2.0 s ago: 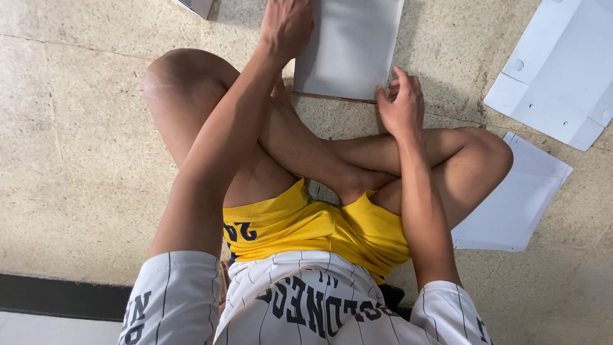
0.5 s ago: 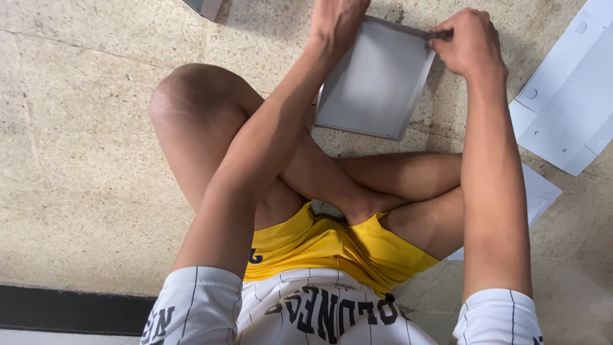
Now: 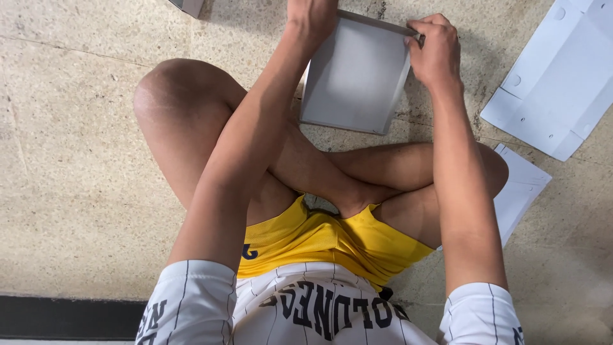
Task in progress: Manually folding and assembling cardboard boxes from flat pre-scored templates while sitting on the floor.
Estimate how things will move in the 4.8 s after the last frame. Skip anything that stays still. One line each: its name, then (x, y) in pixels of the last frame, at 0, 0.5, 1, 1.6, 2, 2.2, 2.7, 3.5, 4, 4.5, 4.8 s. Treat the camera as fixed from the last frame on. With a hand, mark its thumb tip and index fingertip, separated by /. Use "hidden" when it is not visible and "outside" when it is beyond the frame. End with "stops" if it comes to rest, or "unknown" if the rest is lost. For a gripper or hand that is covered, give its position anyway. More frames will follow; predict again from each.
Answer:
shallow white cardboard box lid: (356, 75) (363, 77) (375, 77) (377, 43) (375, 43) (375, 42) (377, 44) (359, 32) (379, 45) (379, 43) (381, 39)
right hand: (407, 39)/(410, 21) (438, 54)/(454, 35) (375, 148)/(408, 104) (402, 95)/(415, 78) (399, 94)/(406, 81) (400, 94)/(405, 81) (393, 100)/(405, 82) (401, 98)/(429, 72) (398, 95)/(422, 74) (399, 93)/(415, 77) (399, 92)/(409, 80)

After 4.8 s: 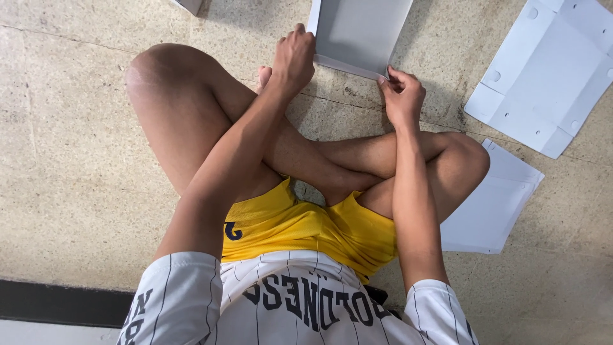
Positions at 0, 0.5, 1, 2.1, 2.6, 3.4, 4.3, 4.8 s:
shallow white cardboard box lid: (360, 29) (350, 29) (355, 20) (363, 21) (362, 27) (375, 32) (422, 74) (445, 53)
deep white cardboard box base with holes: (190, 6) (190, 6) (190, 6) (190, 6) (190, 6) (190, 6) (336, 50) (320, 26)
left hand: (296, 51)/(306, 50) (320, 41)/(303, 56) (307, 40)/(304, 27) (311, 55)/(309, 39) (303, 64)/(303, 48) (314, 49)/(295, 8) (323, 64)/outside (281, 46)/outside
right hand: (379, 78)/(388, 66) (398, 94)/(382, 95) (382, 78)/(420, 47) (381, 81)/(387, 71) (383, 89)/(393, 76) (387, 84)/(399, 84) (439, 98)/(440, 103) (470, 84)/(481, 76)

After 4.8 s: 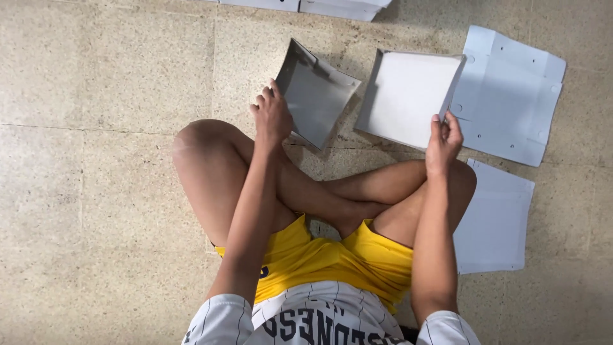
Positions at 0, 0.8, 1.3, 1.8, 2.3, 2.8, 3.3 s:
shallow white cardboard box lid: (410, 99) (338, 53) (345, 84) (353, 87) (344, 81) (341, 77) (324, 55)
deep white cardboard box base with holes: (314, 96) (329, 98) (322, 127) (343, 140) (348, 132) (353, 132) (345, 79)
left hand: (286, 115)/(272, 84) (299, 126)/(291, 90) (313, 126)/(284, 91) (329, 133)/(349, 111) (329, 127)/(345, 112) (350, 129)/(343, 100) (319, 101)/(318, 73)
right hand: (435, 116)/(442, 110) (362, 66)/(357, 44) (343, 127)/(347, 115) (351, 147)/(398, 125) (353, 130)/(358, 129) (361, 134)/(383, 117) (345, 115)/(360, 95)

